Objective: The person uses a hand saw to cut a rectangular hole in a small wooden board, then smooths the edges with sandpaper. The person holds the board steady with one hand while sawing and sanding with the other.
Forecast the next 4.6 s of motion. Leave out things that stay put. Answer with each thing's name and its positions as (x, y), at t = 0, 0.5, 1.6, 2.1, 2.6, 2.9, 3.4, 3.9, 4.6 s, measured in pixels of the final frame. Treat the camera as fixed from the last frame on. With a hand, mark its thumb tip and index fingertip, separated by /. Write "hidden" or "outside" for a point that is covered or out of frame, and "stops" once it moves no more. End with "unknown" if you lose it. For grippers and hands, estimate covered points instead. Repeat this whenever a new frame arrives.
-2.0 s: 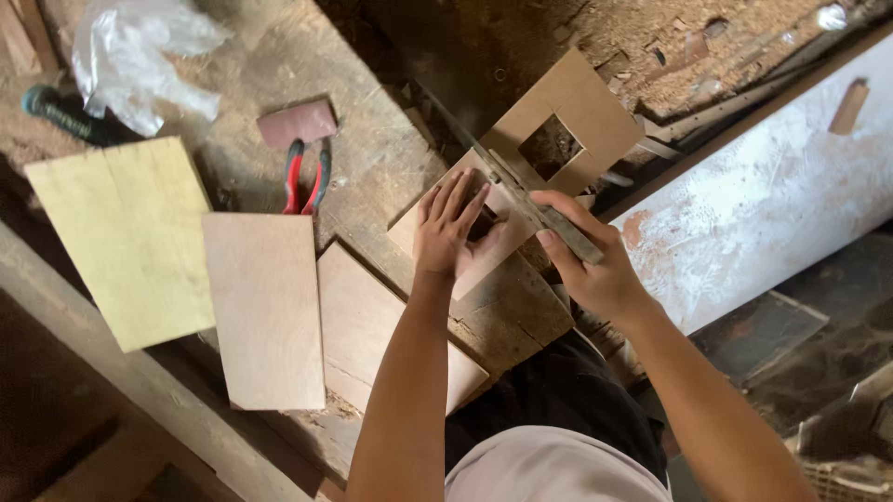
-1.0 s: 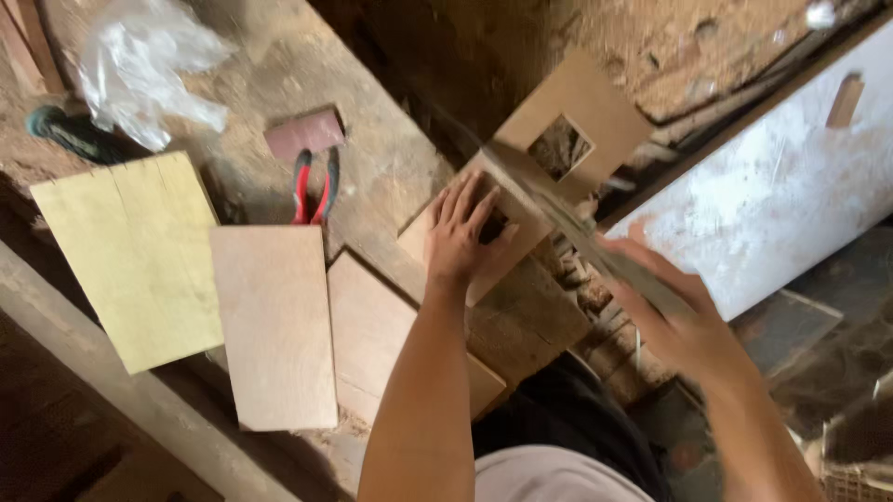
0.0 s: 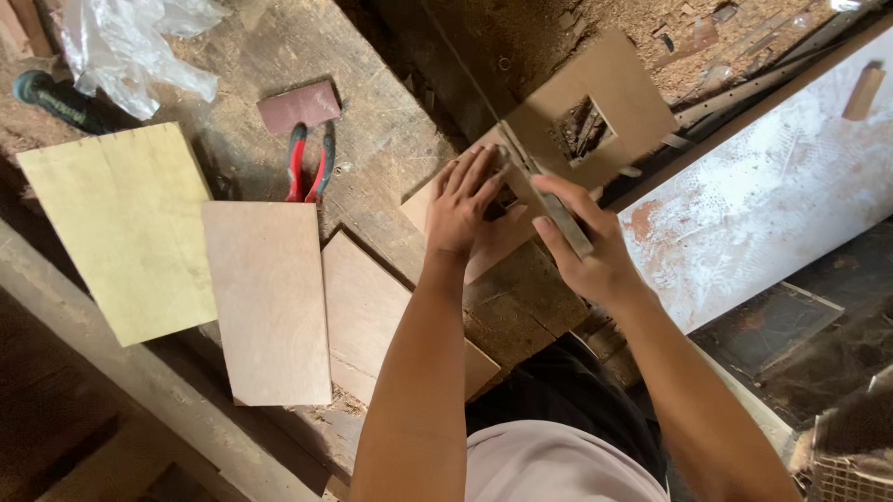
hand saw with wooden handle: (508, 135) (513, 127) (529, 157) (564, 185) (576, 205) (534, 161) (581, 218) (520, 142) (499, 127)
left hand: (523, 205)/(508, 162) (525, 203)/(503, 152) (526, 212)/(496, 160) (528, 211)/(506, 161) (530, 207)/(504, 158) (529, 214)/(500, 162) (525, 215)/(500, 160) (520, 212)/(496, 163) (495, 193)/(495, 161)
right hand: (537, 223)/(537, 186) (561, 203)/(559, 168) (561, 221)/(567, 182) (604, 259)/(614, 225) (628, 287)/(629, 246) (574, 232)/(576, 200) (634, 303)/(640, 272) (554, 225)/(559, 189) (528, 197)/(535, 171)

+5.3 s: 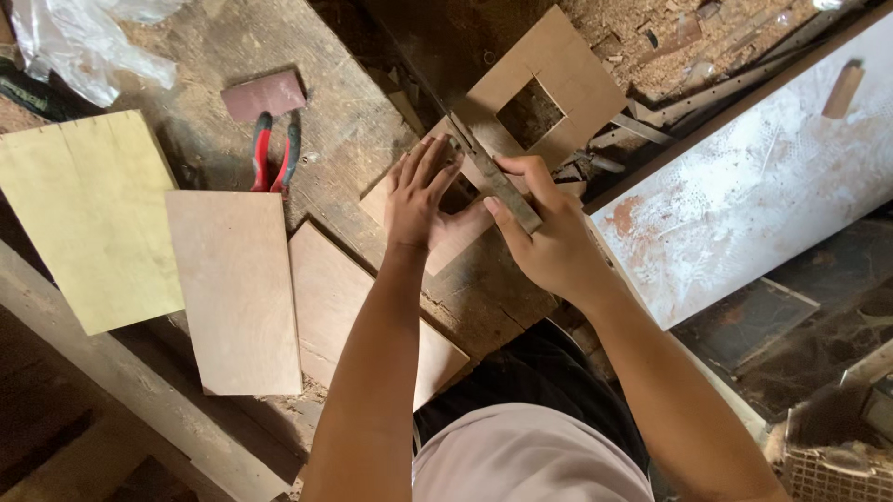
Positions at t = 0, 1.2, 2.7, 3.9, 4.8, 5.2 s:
hand saw with wooden handle: (455, 123) (511, 182) (505, 173) (537, 217) (522, 193) (498, 164)
wooden board with two rectangular holes: (495, 146) (505, 162) (499, 149) (497, 151) (499, 148) (498, 143)
right hand: (491, 201)/(500, 169) (553, 263)/(552, 217) (552, 255)/(553, 213) (582, 307)/(581, 262) (564, 279)/(561, 250) (537, 242)/(539, 206)

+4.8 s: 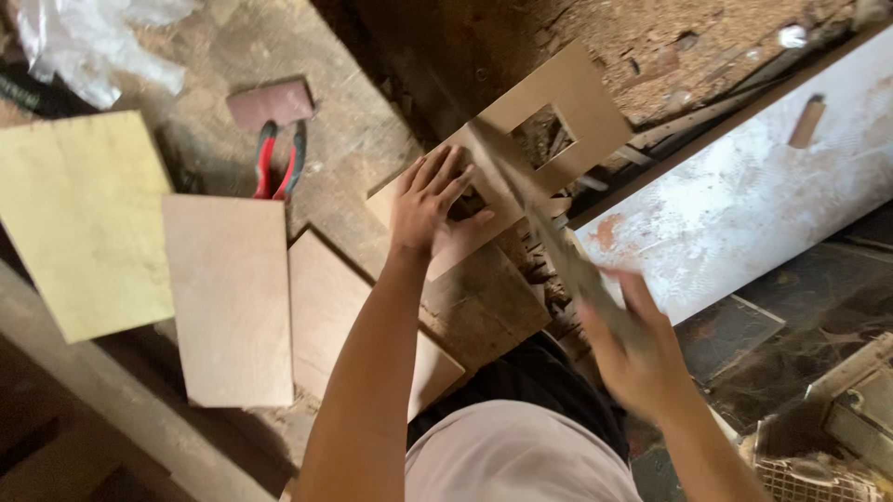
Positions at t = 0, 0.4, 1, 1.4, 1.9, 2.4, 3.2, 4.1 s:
hand saw with wooden handle: (533, 213) (510, 184) (502, 173) (492, 171) (479, 179) (467, 209) (485, 213) (478, 176)
wooden board with two rectangular holes: (502, 163) (501, 158) (489, 145) (485, 138) (486, 147) (475, 171) (464, 177) (468, 164)
left hand: (491, 217)/(470, 165) (492, 209)/(469, 160) (485, 198)/(454, 146) (482, 191)/(452, 144) (480, 202)/(452, 148) (459, 223)/(442, 198) (464, 253)/(425, 177) (463, 199)/(403, 157)
right hand: (573, 301)/(570, 271) (546, 263)/(548, 227) (547, 241)/(549, 212) (530, 257)/(535, 222) (510, 273)/(520, 234) (495, 287)/(502, 252) (523, 276)/(524, 246) (548, 255)/(542, 227)

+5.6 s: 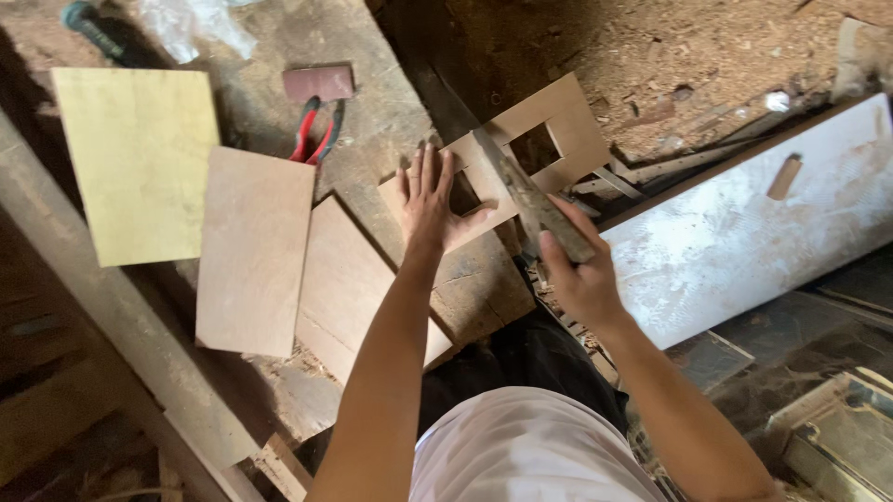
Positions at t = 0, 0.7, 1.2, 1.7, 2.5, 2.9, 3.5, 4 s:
hand saw with wooden handle: (502, 163) (517, 193) (493, 168) (513, 187) (502, 171) (499, 174) (601, 176) (608, 173)
wooden board with two rectangular holes: (495, 167) (499, 166) (484, 149) (484, 150) (488, 150) (489, 149) (488, 163) (502, 186)
left hand: (499, 215)/(447, 149) (489, 198)/(447, 147) (484, 189)/(433, 137) (483, 189)/(434, 137) (484, 189)/(442, 137) (487, 189)/(439, 135) (461, 184)/(429, 157) (467, 218)/(437, 188)
right hand: (541, 234)/(539, 202) (546, 269)/(551, 232) (521, 233)/(524, 205) (550, 261)/(552, 228) (541, 257)/(542, 233) (538, 260)/(539, 230) (610, 250)/(626, 219) (586, 207)/(608, 181)

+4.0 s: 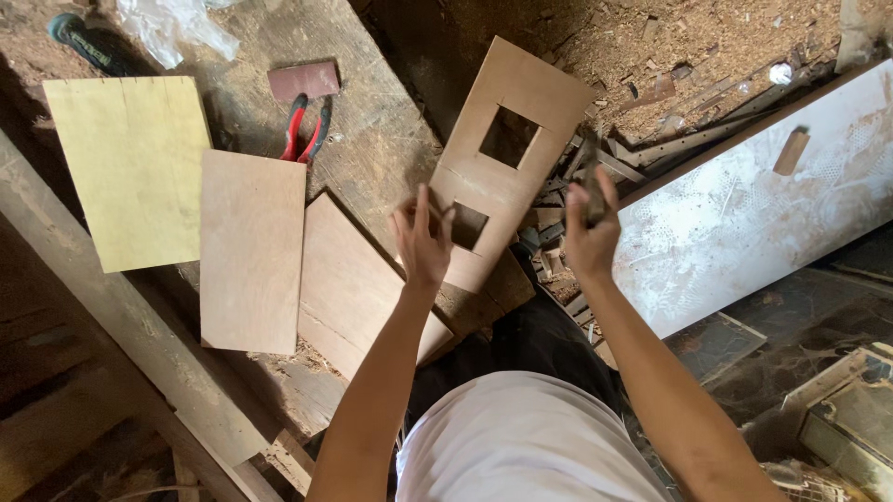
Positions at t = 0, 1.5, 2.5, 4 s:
hand saw with wooden handle: (589, 160) (527, 152) (508, 132) (439, 100)
wooden board with two rectangular holes: (487, 179) (458, 201) (392, 214) (357, 231)
left hand: (455, 211)/(424, 183) (403, 198)/(421, 224) (339, 218)/(344, 207) (317, 217)/(304, 208)
right hand: (568, 195)/(589, 169) (502, 166)/(507, 133) (469, 205)/(477, 170) (396, 116)/(389, 102)

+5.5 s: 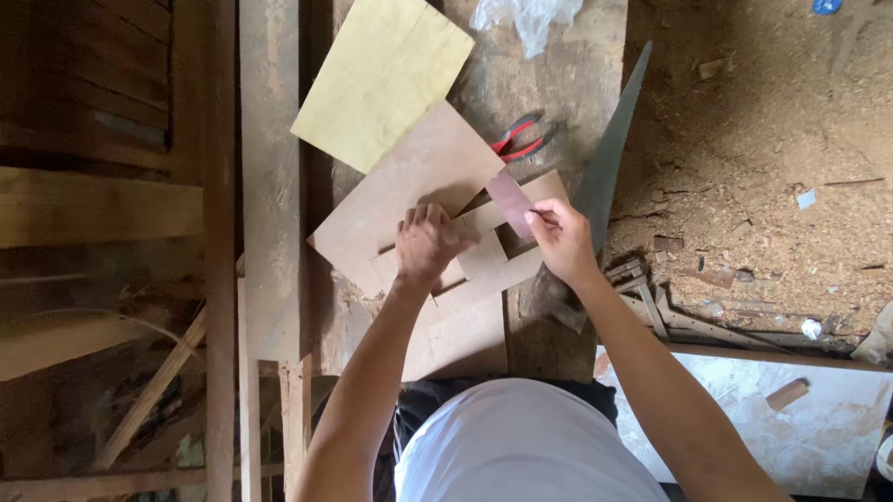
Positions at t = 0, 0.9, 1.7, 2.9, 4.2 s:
wooden board with two rectangular holes: (477, 254) (485, 257) (457, 225) (500, 233) (517, 262)
reddish folded sandpaper: (512, 204) (528, 266) (546, 257) (502, 260) (515, 281)
left hand: (470, 247)/(443, 223) (456, 263)/(443, 232) (430, 244)/(430, 233) (482, 277)/(490, 246) (508, 272)/(499, 238)
right hand: (529, 216)/(532, 211) (535, 263)/(547, 258) (543, 256)/(565, 238) (512, 253)/(513, 247) (529, 269)/(533, 263)

